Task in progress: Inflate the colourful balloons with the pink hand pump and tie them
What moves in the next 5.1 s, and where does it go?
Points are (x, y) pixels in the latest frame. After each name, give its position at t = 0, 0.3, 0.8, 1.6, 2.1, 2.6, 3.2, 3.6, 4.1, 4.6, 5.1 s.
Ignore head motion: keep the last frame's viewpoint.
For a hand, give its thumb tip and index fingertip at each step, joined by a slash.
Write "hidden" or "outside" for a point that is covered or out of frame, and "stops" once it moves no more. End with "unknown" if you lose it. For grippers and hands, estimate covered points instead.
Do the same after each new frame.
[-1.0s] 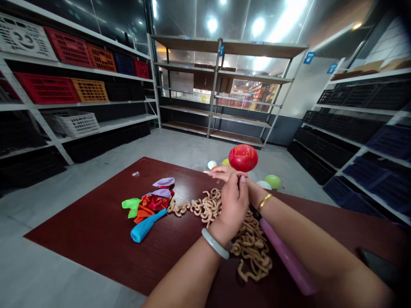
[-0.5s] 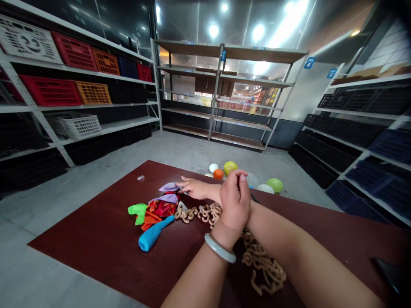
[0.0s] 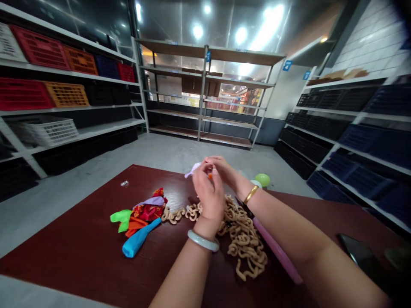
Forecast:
lilac printed balloon: (194, 169) (246, 173) (296, 189) (221, 176) (225, 179) (238, 180) (247, 179) (248, 180) (249, 178) (250, 179) (248, 181)
pink hand pump: (274, 246) (274, 246) (274, 246) (283, 241) (276, 230) (276, 229) (276, 227) (279, 227) (282, 231) (277, 218) (284, 229)
left hand: (213, 171)/(212, 166) (231, 174)/(228, 169) (263, 194)/(260, 197) (217, 174)/(222, 173) (218, 174)/(222, 173) (231, 176)/(236, 178) (244, 180)/(243, 180) (248, 182)/(248, 180) (246, 179)/(246, 175) (250, 181)/(249, 180) (248, 179)/(248, 181)

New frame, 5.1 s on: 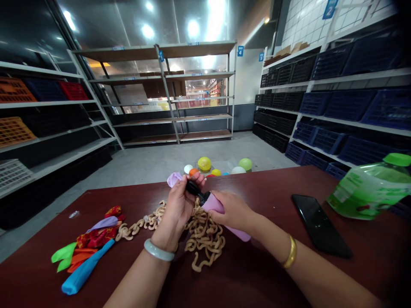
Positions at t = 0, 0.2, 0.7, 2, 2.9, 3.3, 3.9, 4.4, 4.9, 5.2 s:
lilac printed balloon: (175, 179) (169, 178) (95, 171) (144, 180) (113, 169) (137, 186) (148, 190) (118, 173) (157, 168) (160, 172)
pink hand pump: (221, 214) (218, 210) (211, 197) (210, 198) (219, 199) (219, 201) (225, 190) (226, 191) (220, 197) (217, 201)
left hand: (187, 175)/(190, 176) (181, 175)/(181, 179) (134, 169)/(137, 175) (168, 173)/(170, 173) (150, 172)/(150, 176) (157, 172)/(159, 176) (169, 173)/(171, 176) (160, 172)/(159, 176) (186, 176)/(188, 180) (190, 179)/(189, 182)
right hand: (209, 212)/(206, 199) (206, 214)/(203, 193) (214, 210)/(210, 191) (209, 209)/(209, 192) (224, 206)/(219, 202) (219, 209)/(219, 205) (228, 202)/(226, 190) (234, 202)/(230, 190) (220, 207)/(219, 197) (212, 214)/(214, 197)

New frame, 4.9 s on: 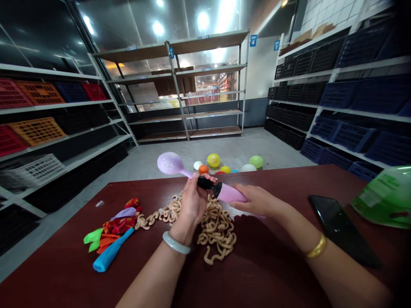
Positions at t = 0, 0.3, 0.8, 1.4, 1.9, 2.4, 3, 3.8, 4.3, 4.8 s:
lilac printed balloon: (171, 163) (174, 168) (150, 166) (181, 166) (143, 167) (185, 167) (201, 174) (185, 177) (165, 167) (180, 165)
pink hand pump: (232, 194) (229, 197) (239, 196) (234, 199) (238, 199) (237, 199) (242, 202) (240, 205) (244, 205) (240, 204)
left hand: (198, 172)/(200, 176) (203, 175)/(202, 179) (180, 168)/(177, 172) (212, 178)/(210, 181) (177, 169)/(174, 173) (213, 178)/(213, 181) (207, 176)/(210, 176) (200, 173)/(202, 178) (189, 172)/(192, 178) (202, 174)/(203, 179)
right hand: (231, 204)/(230, 194) (223, 210)/(225, 194) (230, 202)/(236, 193) (225, 206)/(232, 198) (233, 207)/(237, 198) (230, 207)/(234, 198) (227, 208)/(228, 197) (226, 212)/(228, 203) (234, 214)/(236, 205) (229, 213)/(233, 203)

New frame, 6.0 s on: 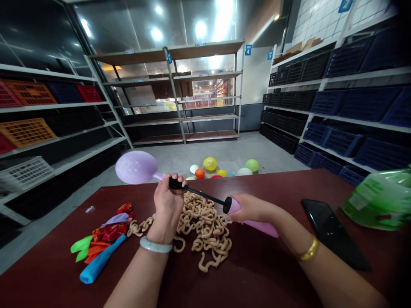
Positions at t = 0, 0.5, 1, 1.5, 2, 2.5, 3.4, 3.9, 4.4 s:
lilac printed balloon: (137, 168) (177, 166) (139, 168) (175, 168) (136, 175) (170, 166) (166, 166) (141, 175) (162, 166)
pink hand pump: (240, 210) (236, 212) (240, 211) (237, 209) (236, 206) (232, 204) (233, 204) (236, 203) (230, 205)
left hand: (171, 173)/(169, 178) (209, 184)/(207, 189) (173, 173)/(171, 178) (211, 184)/(208, 189) (172, 173)/(170, 178) (210, 182)/(208, 187) (209, 184)/(208, 188) (179, 175)/(176, 179) (205, 182)/(203, 187)
right hand: (229, 221)/(229, 211) (221, 220)/(222, 214) (230, 222)/(230, 214) (224, 219)/(226, 212) (228, 215)/(232, 205) (221, 213)/(229, 202) (221, 214)/(229, 202) (228, 213)/(234, 203) (219, 215)/(228, 205)

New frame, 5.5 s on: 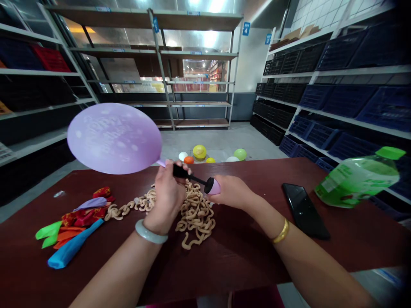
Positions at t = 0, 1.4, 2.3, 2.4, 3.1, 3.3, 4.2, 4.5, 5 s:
lilac printed balloon: (115, 139) (115, 157) (131, 154) (140, 149) (91, 159) (121, 150) (113, 168) (151, 148) (96, 161)
pink hand pump: (216, 187) (218, 190) (215, 191) (214, 193) (220, 193) (217, 194) (225, 192) (224, 189) (228, 186)
left hand: (174, 158)/(172, 164) (175, 160)/(173, 167) (180, 163)/(180, 168) (189, 165)/(189, 172) (152, 156)/(148, 162) (173, 160)/(173, 166) (161, 157)/(160, 163) (190, 166)/(190, 171) (156, 156)/(154, 162)
right hand: (206, 197)/(213, 188) (209, 202)/(217, 191) (208, 202)/(215, 194) (204, 203)/(211, 194) (210, 206)/(214, 197) (206, 207)/(210, 198) (215, 204)/(217, 195) unknown

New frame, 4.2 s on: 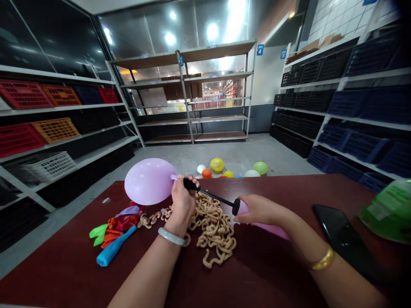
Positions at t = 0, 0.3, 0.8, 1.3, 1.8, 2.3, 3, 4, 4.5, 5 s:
lilac printed balloon: (150, 181) (179, 165) (140, 175) (169, 163) (179, 173) (164, 182) (230, 169) (197, 159) (192, 162) (198, 164)
pink hand pump: (247, 210) (247, 209) (250, 205) (244, 206) (241, 208) (256, 209) (271, 212) (254, 222) stops
tan curly balloon tie: hidden hidden hidden hidden hidden hidden hidden (217, 201) (210, 189) (205, 184)
left hand: (186, 173)/(185, 178) (212, 181)/(211, 186) (183, 171)/(181, 176) (209, 180)/(210, 184) (216, 185)/(222, 187) (198, 179)/(202, 182) (205, 183)/(200, 192) (197, 173)/(197, 179) (198, 176)/(197, 181) (208, 180)/(208, 186)

